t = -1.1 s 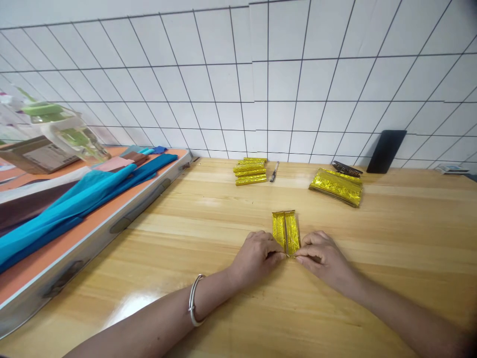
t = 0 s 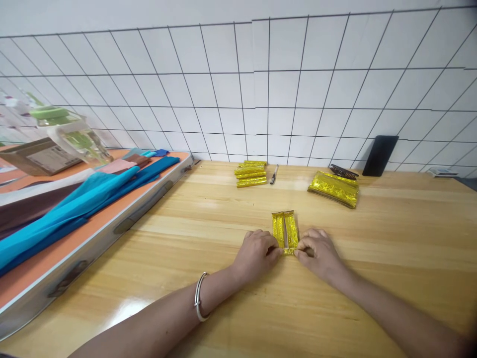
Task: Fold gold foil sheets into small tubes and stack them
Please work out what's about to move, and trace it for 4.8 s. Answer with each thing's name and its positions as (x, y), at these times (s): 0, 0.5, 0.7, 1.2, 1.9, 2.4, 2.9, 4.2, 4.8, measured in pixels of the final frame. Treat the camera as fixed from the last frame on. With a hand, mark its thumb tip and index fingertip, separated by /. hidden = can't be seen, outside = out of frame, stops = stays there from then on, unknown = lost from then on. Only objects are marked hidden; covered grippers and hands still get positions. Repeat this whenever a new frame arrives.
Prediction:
left hand: (281, 250)/(274, 254) (279, 252)/(272, 251) (279, 251)/(277, 246) (288, 256)/(284, 257) (284, 258)/(286, 259) (285, 258)/(286, 259) (279, 251)/(277, 256) (275, 264)/(282, 257) (295, 301)/(290, 266)
right hand: (299, 251)/(301, 255) (299, 252)/(303, 255) (298, 252)/(302, 255) (298, 253)/(302, 254) (296, 258)/(288, 254) (293, 259)/(287, 257) (290, 253)/(291, 256) stops

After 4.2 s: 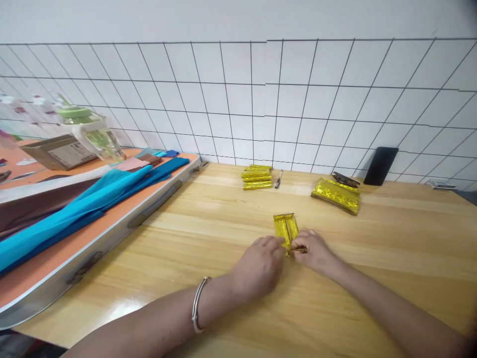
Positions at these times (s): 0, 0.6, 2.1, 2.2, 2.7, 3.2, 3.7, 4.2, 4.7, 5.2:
left hand: (281, 262)/(287, 257) (299, 297)/(295, 265) (301, 297)/(299, 265) (302, 297)/(300, 265) (307, 298)/(301, 262) (308, 300)/(303, 265) (303, 300)/(304, 264) (298, 297)/(304, 264) (278, 279)/(297, 267) (277, 263)/(287, 269)
right hand: (295, 252)/(294, 255) (294, 252)/(294, 254) (304, 253)/(308, 257) (304, 253)/(308, 257) (305, 254)/(308, 257) (312, 252)/(306, 247) (305, 288)/(297, 255) (312, 277)/(299, 256) (316, 276)/(303, 257) (318, 278)/(305, 258)

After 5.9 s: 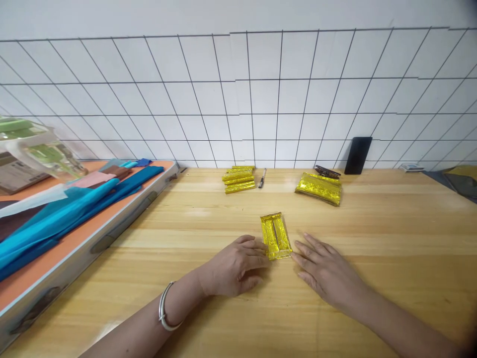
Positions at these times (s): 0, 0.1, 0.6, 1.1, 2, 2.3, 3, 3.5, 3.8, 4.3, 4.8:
left hand: (261, 284)/(274, 271) (266, 295)/(282, 275) (275, 306)/(294, 277) (259, 263)/(272, 251) (269, 266)/(272, 235) (261, 254)/(270, 233) (258, 253)/(265, 244) (260, 251)/(266, 248) (261, 249)/(266, 245) (261, 250)/(267, 250) (262, 245)/(264, 250)
right hand: (301, 272)/(293, 256) (304, 265)/(297, 250) (294, 292)/(284, 261) (303, 270)/(288, 259) (304, 266)/(299, 256) (303, 263)/(297, 256) (306, 255)/(298, 252) (306, 260)/(299, 256) (305, 259)/(299, 254) (307, 256)/(301, 255) (307, 253)/(306, 258)

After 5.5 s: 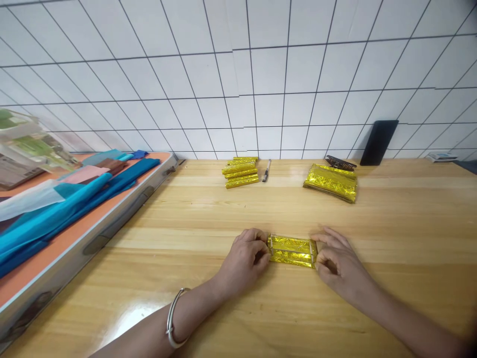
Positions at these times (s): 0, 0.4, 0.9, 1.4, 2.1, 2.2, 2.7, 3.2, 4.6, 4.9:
left hand: (266, 253)/(267, 260) (265, 253)/(265, 260) (265, 255)/(265, 258) (265, 253)/(263, 258) (277, 268)/(289, 268) (279, 271)/(289, 269) (275, 276)/(287, 268) (257, 272)/(279, 276) (269, 275)/(280, 272) (269, 270)/(282, 264)
right hand: (323, 266)/(323, 269) (323, 265)/(324, 270) (322, 265)/(324, 269) (320, 262)/(326, 266) (321, 262)/(313, 261) (321, 263)/(303, 260) (313, 273)/(294, 263) (334, 267)/(307, 266) (331, 267)/(318, 270) (329, 270)/(318, 269)

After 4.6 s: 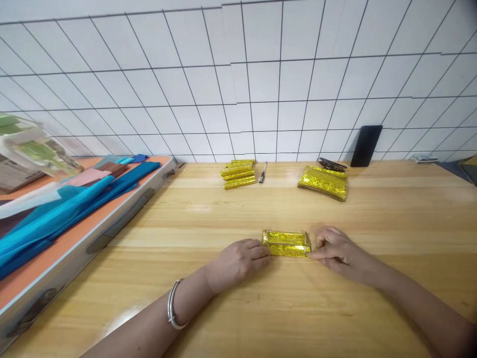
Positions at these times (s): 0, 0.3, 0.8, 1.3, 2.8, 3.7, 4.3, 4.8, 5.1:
left hand: (265, 265)/(275, 263) (265, 260)/(277, 255) (268, 259)/(275, 257) (267, 259)/(274, 260) (263, 257)/(271, 257) (266, 261)/(274, 261) (266, 259)/(267, 261) stops

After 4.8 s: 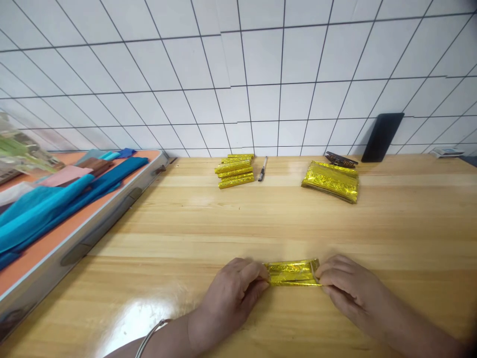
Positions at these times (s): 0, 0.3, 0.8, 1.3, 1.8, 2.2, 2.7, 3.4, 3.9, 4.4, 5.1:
gold foil sheet: (292, 272) (294, 272) (294, 273) (293, 274) (292, 275) (294, 279) (294, 281) (293, 280) (293, 277) (293, 292) (297, 289)
left hand: (263, 283)/(266, 284) (263, 282)/(264, 282) (263, 275)/(263, 276) (261, 275)/(264, 273) (262, 275)/(260, 277) (262, 279)/(259, 285) (258, 284)/(263, 290) (251, 282)/(257, 283) (251, 284)/(267, 274) (266, 308)/(265, 305) (282, 289)/(272, 285)
right hand: (329, 286)/(321, 293) (331, 280)/(323, 285) (328, 273)/(329, 281) (324, 270)/(326, 278) (322, 269)/(320, 270) (324, 270)/(322, 270) (328, 278)/(317, 272) (337, 286)/(326, 286) (336, 294)/(320, 290) (330, 310)/(320, 311) (336, 316)/(324, 312)

